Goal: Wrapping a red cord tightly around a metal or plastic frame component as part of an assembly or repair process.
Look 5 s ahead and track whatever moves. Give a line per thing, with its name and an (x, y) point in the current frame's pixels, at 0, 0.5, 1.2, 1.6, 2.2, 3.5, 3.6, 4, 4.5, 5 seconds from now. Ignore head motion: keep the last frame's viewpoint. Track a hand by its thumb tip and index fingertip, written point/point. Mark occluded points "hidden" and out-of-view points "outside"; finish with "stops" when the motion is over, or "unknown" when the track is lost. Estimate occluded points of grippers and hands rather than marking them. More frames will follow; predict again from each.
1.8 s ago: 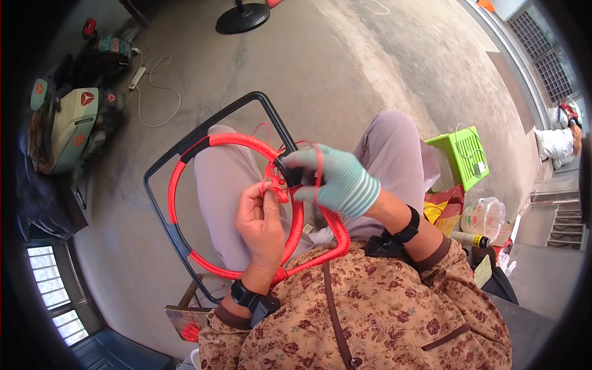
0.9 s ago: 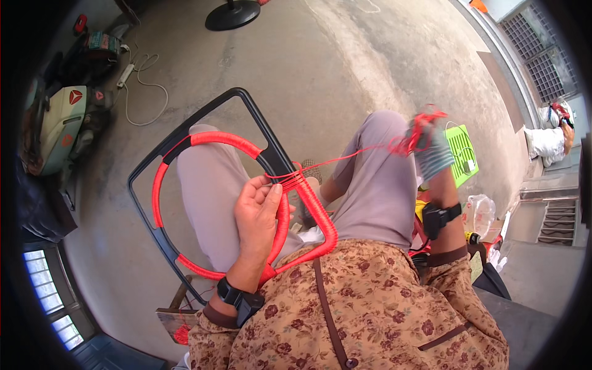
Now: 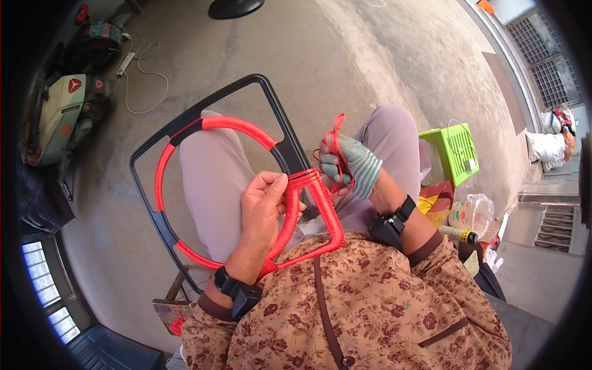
red cord: (337, 157) (324, 180) (369, 159) (326, 129) (288, 154) (321, 156) (322, 159) (352, 149) (401, 137) (310, 154)
left hand: (281, 178)/(285, 181) (289, 184)/(291, 191) (282, 176)/(292, 181) (265, 170)/(272, 167) (273, 176)/(279, 171) (283, 179)/(281, 175) (283, 179)/(280, 174) (277, 177)/(281, 182) (272, 178)/(276, 176) (283, 183)/(284, 175)
right hand: (325, 136)/(329, 148) (317, 174)/(317, 178) (370, 140)/(364, 145) (281, 168)/(265, 154) (296, 177)/(293, 179) (318, 167)/(313, 150) (319, 164)/(313, 147) (359, 150)/(354, 132) (429, 129)/(427, 119) (297, 173)/(293, 146)

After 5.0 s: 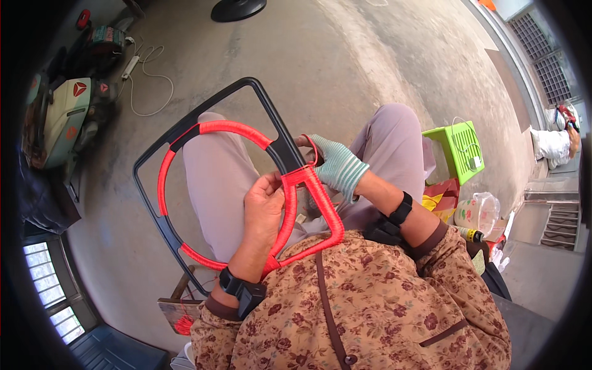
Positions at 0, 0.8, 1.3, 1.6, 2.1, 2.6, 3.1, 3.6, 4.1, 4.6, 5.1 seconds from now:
red cord: (313, 154) (321, 142) (357, 149) (316, 168) (339, 163) (329, 100) (265, 138) (289, 135) (284, 136) (359, 135) (317, 154)
left hand: (286, 182)/(287, 174) (274, 177)/(268, 173) (286, 175)/(283, 169) (270, 171)/(275, 168) (281, 174)/(287, 178) (254, 165)/(275, 162) (273, 173)/(278, 174) (280, 173)/(282, 169) (277, 171)/(279, 166) (280, 170)/(282, 160) (282, 172)/(279, 164)
right hand: (300, 172)/(295, 146) (357, 121)/(356, 117) (359, 113)/(351, 120) (322, 166)/(328, 179) (343, 130)/(343, 147) (331, 131)/(322, 116) (311, 144)/(308, 154) (317, 148)/(313, 134) (305, 166)/(302, 166) (440, 111)/(439, 116) (323, 154)/(321, 153)

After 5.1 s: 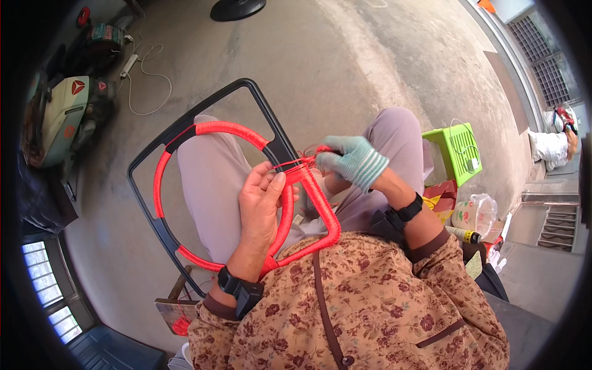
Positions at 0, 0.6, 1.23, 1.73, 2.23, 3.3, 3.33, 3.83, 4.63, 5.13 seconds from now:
red cord: (314, 155) (357, 144) (327, 161) (308, 165) (365, 170) (397, 158) (400, 159) (398, 158) (300, 169) (296, 167)
left hand: (280, 174)/(277, 165) (279, 174)/(276, 171) (279, 173)/(280, 175) (284, 181)/(287, 173) (254, 170)/(267, 170) (254, 182)/(250, 175) (255, 182)/(251, 175) (263, 182)/(262, 180) (273, 186)/(275, 182) (276, 184)/(279, 180)
right hand: (320, 156)/(319, 155) (365, 127)/(356, 129) (329, 155)/(330, 165) (301, 183)/(297, 179) (440, 127)/(433, 129) (407, 164)/(408, 158) (410, 164)/(412, 159) (455, 154)/(454, 153) (298, 184)/(301, 180) (287, 185)/(286, 185)

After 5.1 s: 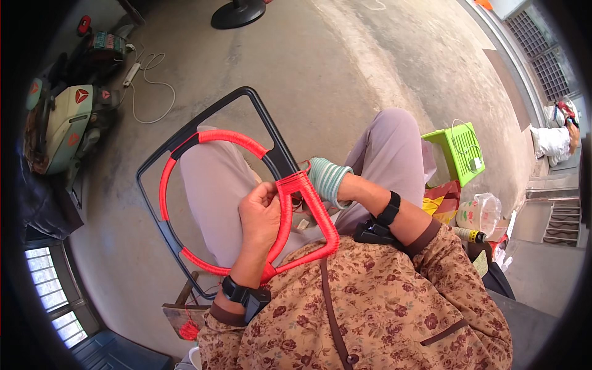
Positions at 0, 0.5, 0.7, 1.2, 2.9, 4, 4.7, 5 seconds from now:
red cord: (302, 172) (276, 174) (289, 163) (386, 124) (241, 161) (252, 171) (288, 154) (355, 139)
left hand: (282, 189)/(285, 185) (265, 188)/(263, 184) (265, 184)/(258, 176) (275, 181)/(272, 173) (241, 176)/(259, 164) (273, 179)/(277, 176) (274, 178)/(273, 169) (272, 180)/(275, 170)
right hand: (293, 190)/(292, 190) (284, 180)/(274, 154) (296, 168)/(292, 160) (425, 104)/(421, 112) (290, 177)/(265, 164) (307, 164)/(314, 164) (331, 128)/(323, 127) (447, 103)/(450, 108)

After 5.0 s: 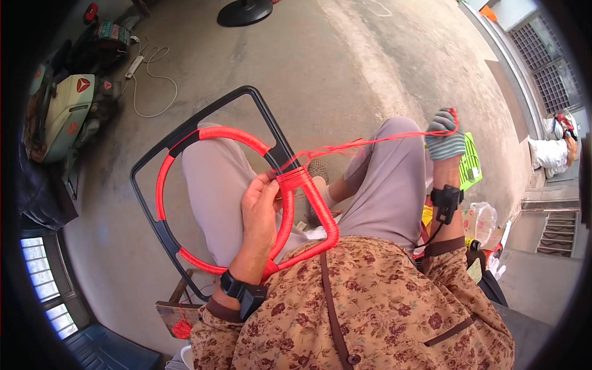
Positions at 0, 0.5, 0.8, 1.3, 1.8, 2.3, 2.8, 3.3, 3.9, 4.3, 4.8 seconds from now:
black frame with red-wrapped ring: (231, 194) (235, 191) (233, 191) (231, 191) (238, 191) (250, 171) (233, 186) (227, 182) (216, 185) (211, 189) (214, 196)
red cord: (361, 143) (376, 159) (315, 166) (327, 202) (389, 178) (365, 164) (332, 167) (314, 170) (305, 166) (294, 160) (286, 165)
left hand: (276, 181)/(279, 170) (279, 178)/(279, 174) (281, 178)/(281, 175) (286, 177)/(283, 175) (263, 177)/(263, 183) (342, 179)/(342, 162) (323, 180)/(323, 169) (305, 177)/(304, 172) (297, 185)/(296, 184) (284, 182)/(284, 178) (284, 176)/(283, 173)
right hand: (452, 113)/(454, 118) (403, 115)/(392, 108) (323, 169)/(320, 165) (325, 183)/(325, 191) (396, 163)/(396, 173) (367, 162)/(358, 163) (356, 171)/(355, 141) (320, 172)/(320, 165) (312, 180)/(310, 171) (309, 151)/(309, 141) (312, 170)/(311, 164)

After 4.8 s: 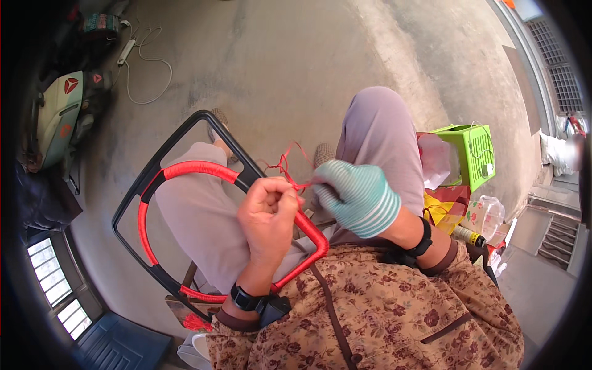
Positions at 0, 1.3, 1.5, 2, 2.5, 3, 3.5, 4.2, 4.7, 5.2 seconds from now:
red cord: (292, 178) (332, 160) (370, 142) (362, 175) (337, 196) (342, 179) (353, 180) (383, 167) (375, 177) (351, 182)
left hand: (291, 190)/(289, 187) (298, 190)/(293, 173) (303, 189)/(300, 183) (316, 199)/(315, 187) (321, 200)/(320, 194) (305, 189)/(303, 184) (326, 205)/(328, 201) (300, 199)/(299, 197) (322, 205)/(324, 192) (321, 203)/(321, 200)
right hand: (323, 184)/(322, 178) (344, 169)/(341, 167) (398, 131)/(394, 132) (394, 167)/(389, 168) (353, 197)/(346, 189) (447, 147)/(439, 149) (412, 161)/(410, 153) (406, 165)/(402, 158) (394, 194)/(388, 164) (362, 188)/(365, 170)

